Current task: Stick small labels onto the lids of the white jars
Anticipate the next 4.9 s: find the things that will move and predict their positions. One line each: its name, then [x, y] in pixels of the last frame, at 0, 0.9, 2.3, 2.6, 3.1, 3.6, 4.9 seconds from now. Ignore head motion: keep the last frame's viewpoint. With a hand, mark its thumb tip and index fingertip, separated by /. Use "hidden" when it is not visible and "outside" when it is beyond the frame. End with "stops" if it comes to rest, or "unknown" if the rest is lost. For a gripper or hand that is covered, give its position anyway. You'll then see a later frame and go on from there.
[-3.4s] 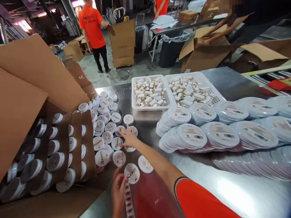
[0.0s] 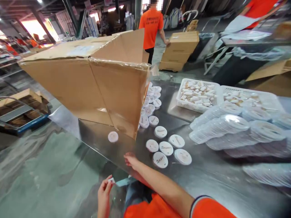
white round jar: [160, 160] [152, 159] [155, 169] [154, 170] [157, 171] [152, 169] [152, 169]
white round jar: [166, 148] [166, 148] [166, 148] [161, 150] [169, 167] [167, 173] [163, 174]
white round jar: [183, 157] [183, 157] [183, 157] [183, 157] [183, 157] [183, 157] [181, 173]
strip of small labels: [119, 182] [164, 188] hidden [148, 188] [155, 194] [155, 198] hidden
left hand: [112, 178]/[112, 181] [165, 173]/[167, 175] [155, 186]/[157, 189] [149, 181]/[151, 185] [154, 185]/[156, 191] [156, 189]/[156, 194] [158, 191]/[158, 196]
right hand: [124, 157]/[126, 158] [176, 163]/[172, 148] [161, 172]/[161, 170] [166, 158]/[164, 146] [181, 175]/[174, 170] [172, 181]/[168, 171] [184, 182]/[177, 168]

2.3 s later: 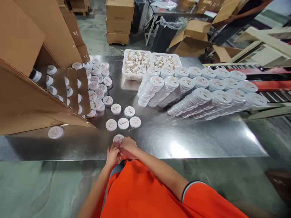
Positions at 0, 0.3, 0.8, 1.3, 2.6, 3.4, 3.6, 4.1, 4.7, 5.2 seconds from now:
white round jar: [118, 141] [116, 143] [118, 143] [111, 145] stops
white round jar: [123, 124] [122, 123] [130, 133] [128, 139] [122, 143] stops
white round jar: [135, 122] [135, 122] [135, 122] [135, 122] [135, 134] [133, 140] stops
white round jar: [111, 125] [111, 125] [111, 125] [111, 125] [111, 125] [110, 124] [121, 122] [143, 138] stops
white round jar: [130, 111] [130, 111] [130, 111] [130, 111] [130, 111] [130, 111] [130, 111] [130, 111] [132, 110] [162, 131]
strip of small labels: hidden [114, 159] [120, 161] [120, 163] hidden [120, 160] [119, 159] [118, 158] [117, 163] [131, 159]
left hand: [119, 155]/[120, 157] [114, 154]/[115, 157] [118, 155]/[120, 158] [120, 156]/[121, 160] [122, 157]/[122, 160] [118, 157]/[118, 159] [118, 156]/[118, 160] [118, 154]/[116, 158] [118, 159]/[115, 166] [129, 154]/[125, 160]
right hand: [123, 141]/[123, 139] [123, 129]/[120, 120] [136, 135]/[132, 135] [130, 144]/[127, 138] [138, 139]/[133, 132] [110, 132]/[107, 121] [122, 129]/[120, 118] [143, 144]/[139, 130] [132, 114]/[131, 110] [162, 132]/[163, 128]

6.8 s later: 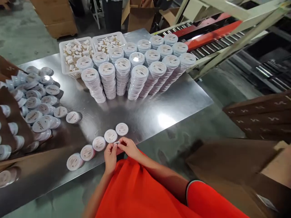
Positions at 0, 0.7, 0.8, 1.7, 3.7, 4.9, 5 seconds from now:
strip of small labels: [117, 144] [123, 145] [124, 144] [128, 147] [116, 149] [119, 151] [119, 151]
left hand: [116, 144]/[117, 148] [121, 140]/[120, 147] [121, 139]/[120, 146] [124, 144]/[125, 146] unknown
right hand: [117, 145]/[119, 145] [124, 140]/[124, 142] [125, 138]/[125, 140] [127, 130]/[127, 132] [116, 147]/[117, 147] [113, 135]/[115, 133] [113, 134]/[115, 131]

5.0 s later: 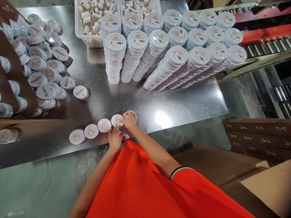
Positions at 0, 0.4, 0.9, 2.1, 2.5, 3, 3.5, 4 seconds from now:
strip of small labels: [124, 137] [119, 133] [110, 140] [112, 143] [111, 143] [111, 142] [102, 144] [94, 147]
left hand: [121, 133]/[123, 135] [114, 131]/[116, 131] [110, 140]/[109, 140] [107, 139]/[108, 142] [107, 139]/[109, 141] [107, 138]/[109, 140] [98, 139]/[102, 137] [93, 146]/[94, 148]
right hand: [121, 120]/[122, 117] [118, 126]/[116, 124] [109, 139]/[110, 135] [110, 126]/[110, 128] [109, 126]/[109, 128] [108, 124]/[111, 123] [99, 140]/[100, 137] [92, 147]/[95, 144]

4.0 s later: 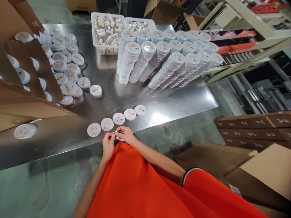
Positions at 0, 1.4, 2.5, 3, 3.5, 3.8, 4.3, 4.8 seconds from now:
strip of small labels: [116, 135] [115, 139] [103, 138] [104, 143] [105, 142] [105, 142] [105, 143] [98, 149]
left hand: [115, 134]/[115, 137] [111, 137]/[112, 139] [101, 137]/[102, 140] [98, 139]/[99, 146] [102, 140]/[102, 145] [102, 140]/[102, 145] [101, 140]/[102, 145] [89, 150]/[94, 152]
right hand: [115, 134]/[116, 133] [109, 124]/[113, 122] [103, 138]/[103, 137] [100, 128]/[101, 129] [98, 127]/[98, 127] [98, 128]/[99, 127] [98, 125]/[99, 125] [95, 138]/[89, 129]

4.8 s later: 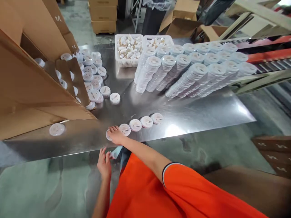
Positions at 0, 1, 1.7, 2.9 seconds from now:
white round jar: [111, 134] [136, 124] [139, 124] [139, 123]
white round jar: [146, 122] [146, 122] [156, 119] hidden
strip of small labels: [115, 153] [129, 148] [144, 135] [139, 134]
left hand: [108, 152]/[111, 155] [124, 145]/[124, 148] [139, 123]/[136, 126] [130, 125]/[132, 124]
right hand: [113, 142]/[108, 133] [136, 130]/[137, 120] [158, 124]/[158, 116] [145, 128]/[147, 116]

